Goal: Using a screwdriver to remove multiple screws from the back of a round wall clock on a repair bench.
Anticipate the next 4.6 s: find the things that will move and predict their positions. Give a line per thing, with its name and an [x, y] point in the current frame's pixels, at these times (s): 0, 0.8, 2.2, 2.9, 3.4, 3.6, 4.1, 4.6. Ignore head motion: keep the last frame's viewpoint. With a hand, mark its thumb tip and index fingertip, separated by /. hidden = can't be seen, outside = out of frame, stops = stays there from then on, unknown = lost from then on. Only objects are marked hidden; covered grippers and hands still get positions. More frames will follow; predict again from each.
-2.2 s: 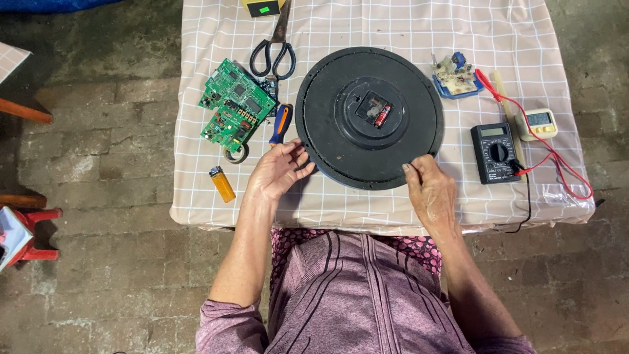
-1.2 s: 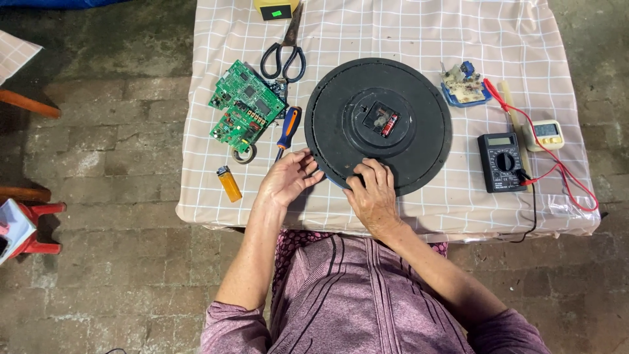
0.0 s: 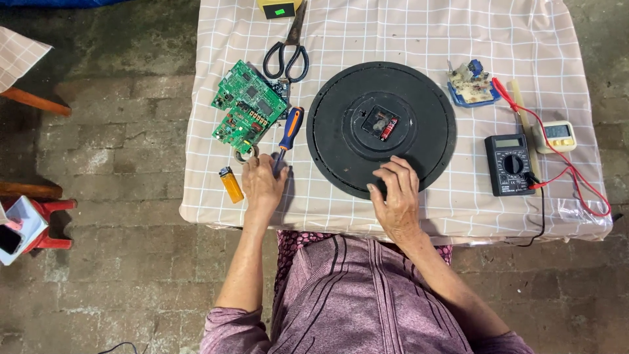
blue and orange screwdriver: [283, 148] [339, 159] [399, 194] [397, 193] [404, 186] [412, 192] [410, 211] [395, 200]
left hand: [285, 170]/[272, 166] [323, 174]/[320, 177] [349, 191]/[353, 180] [405, 213]/[399, 181] [408, 207]/[406, 177] [416, 213]/[409, 189] [420, 223]/[414, 205] [415, 209]/[412, 185]
right hand: [369, 182]/[375, 172] [392, 173]/[393, 141] [398, 205]/[398, 178] [382, 200]/[405, 174] [396, 200]/[408, 164] [392, 216]/[425, 168] [368, 218]/[360, 206] [404, 173]/[388, 156]

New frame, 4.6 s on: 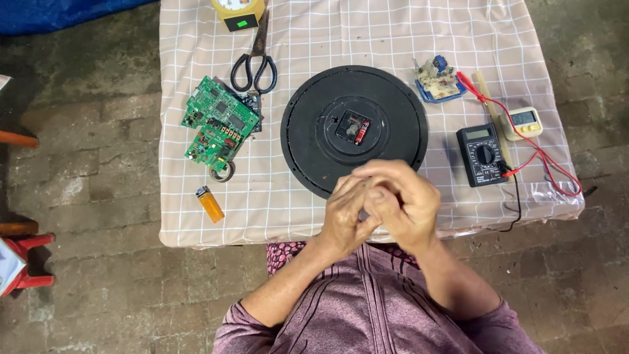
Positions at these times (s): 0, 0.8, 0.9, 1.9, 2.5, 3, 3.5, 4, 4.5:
blue and orange screwdriver: [365, 212] [366, 188] [367, 185] [367, 193] [373, 192] [368, 196] [375, 193] stops
left hand: [390, 214]/[387, 189] [377, 199]/[377, 187] [380, 202]/[378, 184] [386, 210]/[388, 181] [387, 204]/[386, 185] [383, 207]/[389, 181] [387, 206]/[390, 181] [384, 204]/[382, 189] [390, 201]/[390, 188]
right hand: [372, 184]/[355, 167] [363, 196]/[381, 184] [362, 190]/[379, 182] [389, 196]/[374, 179] [378, 200]/[407, 183] [387, 201]/[366, 181] [386, 221]/[381, 180] [376, 194]/[405, 190] [386, 199]/[395, 172]

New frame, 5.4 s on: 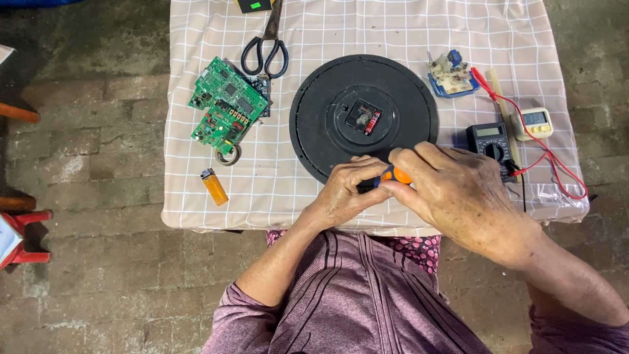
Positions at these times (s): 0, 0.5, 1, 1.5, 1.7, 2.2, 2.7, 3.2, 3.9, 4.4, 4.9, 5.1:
round black wall clock: [364, 124] [365, 126] [363, 123] [357, 116] [359, 117] [353, 116] [348, 119] [353, 124] [352, 119] [353, 123] [357, 123] [359, 124]
blue and orange screwdriver: [383, 178] [381, 177] [391, 212] [405, 205] [396, 200] [372, 187] [398, 199] [383, 204] [401, 213] [408, 214] [404, 214] [399, 208]
left hand: [393, 190]/[394, 176] [394, 189]/[397, 172] [382, 217]/[397, 204] [399, 213]/[394, 201] [396, 210]/[405, 198] [389, 191]/[389, 169] [399, 205]/[402, 190] [388, 212]/[387, 195] [392, 219]/[391, 190] [401, 211]/[405, 187] [399, 214]/[402, 190] [404, 209]/[403, 188]
right hand: [387, 178]/[402, 166] [381, 186]/[394, 160] [364, 217]/[355, 215] [387, 190]/[377, 176] [378, 205]/[356, 202] [366, 177]/[357, 154] [383, 207]/[422, 180] [380, 208]/[382, 188] [378, 212]/[369, 191] [397, 240]/[373, 234] [397, 200]/[375, 193] [392, 207]/[393, 182]

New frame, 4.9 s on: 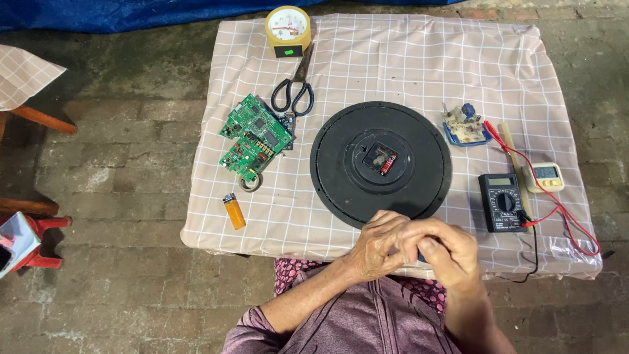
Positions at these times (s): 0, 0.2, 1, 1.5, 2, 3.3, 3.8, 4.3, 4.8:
blue and orange screwdriver: [420, 256] [415, 250] [411, 235] [405, 230] [405, 220] [390, 199] [392, 202] [393, 197] [384, 200]
left hand: [414, 255]/[418, 231] [420, 251]/[419, 230] [420, 242]/[415, 224] [411, 234]/[411, 219] [405, 230]/[413, 210] [329, 212]/[329, 200] [390, 213]/[396, 188] [396, 213]/[394, 196] [394, 213]/[392, 194]
right hand: [415, 242]/[394, 233] [411, 248]/[412, 224] [409, 242]/[441, 235] [415, 243]/[421, 221] [422, 225]/[410, 211] [403, 207]/[392, 183] [396, 217]/[393, 184] [382, 210]/[414, 191] [388, 204]/[396, 193]

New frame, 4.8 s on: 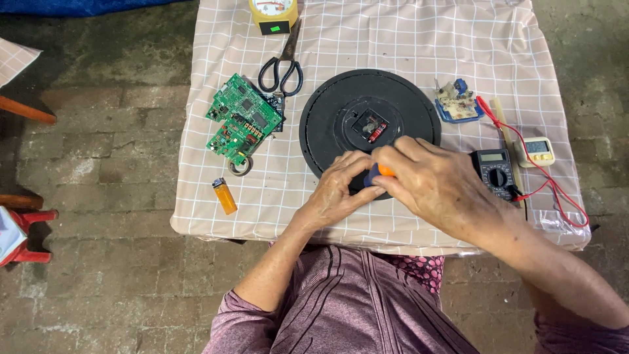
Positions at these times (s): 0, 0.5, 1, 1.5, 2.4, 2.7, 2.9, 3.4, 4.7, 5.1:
blue and orange screwdriver: [374, 175] [372, 179] [375, 177] [369, 178] [376, 173] [377, 174] [375, 175] [377, 182] [371, 192] [371, 186]
left hand: [383, 189]/[381, 170] [377, 188]/[385, 167] [380, 189]/[375, 175] [382, 190]/[373, 178] [381, 184]/[386, 161] [381, 185]/[386, 168] [379, 186]/[385, 169] [377, 191]/[387, 174] [385, 203]/[390, 191] [381, 198]/[382, 193]
right hand: [377, 179]/[384, 167] [381, 179]/[369, 167] [367, 191]/[387, 157] [374, 185]/[379, 172] [402, 176]/[381, 155] [396, 172]/[373, 159] [394, 171]/[370, 161] [400, 180]/[363, 172] [420, 196]/[378, 197] [391, 185]/[358, 169]

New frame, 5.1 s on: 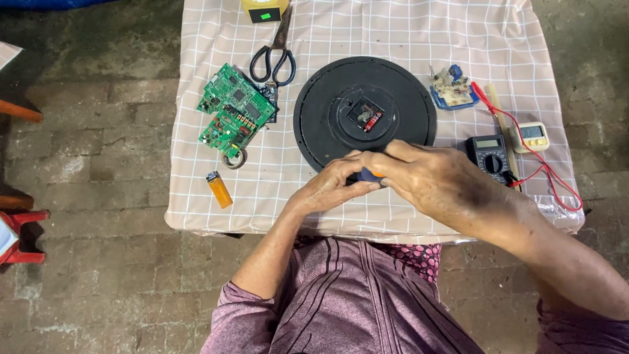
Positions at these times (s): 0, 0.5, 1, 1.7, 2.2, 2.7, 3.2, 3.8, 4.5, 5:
round black wall clock: [365, 122] [363, 121] [363, 122] [364, 125] [364, 125] [363, 125] [364, 124] [355, 139] [362, 142] [365, 140]
blue and orange screwdriver: [368, 175] [357, 181] [371, 172] [378, 193] [388, 166] [397, 158] [400, 162] [405, 182] [407, 192] hidden
left hand: [377, 187]/[379, 182] [379, 187]/[388, 181] [381, 180]/[391, 166] [319, 167]/[325, 158] [289, 133]/[285, 126] [289, 116]/[294, 120] [293, 114]/[293, 119] [292, 153]/[280, 153] [385, 215]/[382, 203] [376, 208]/[376, 207]
right hand: [388, 173]/[354, 157] [383, 184]/[349, 167] [395, 170]/[370, 168] [386, 202]/[363, 190] [380, 160]/[380, 150] [389, 148]/[389, 144] [395, 154]/[394, 148] [389, 183]/[392, 173] [383, 194]/[386, 180] [400, 215]/[372, 209]

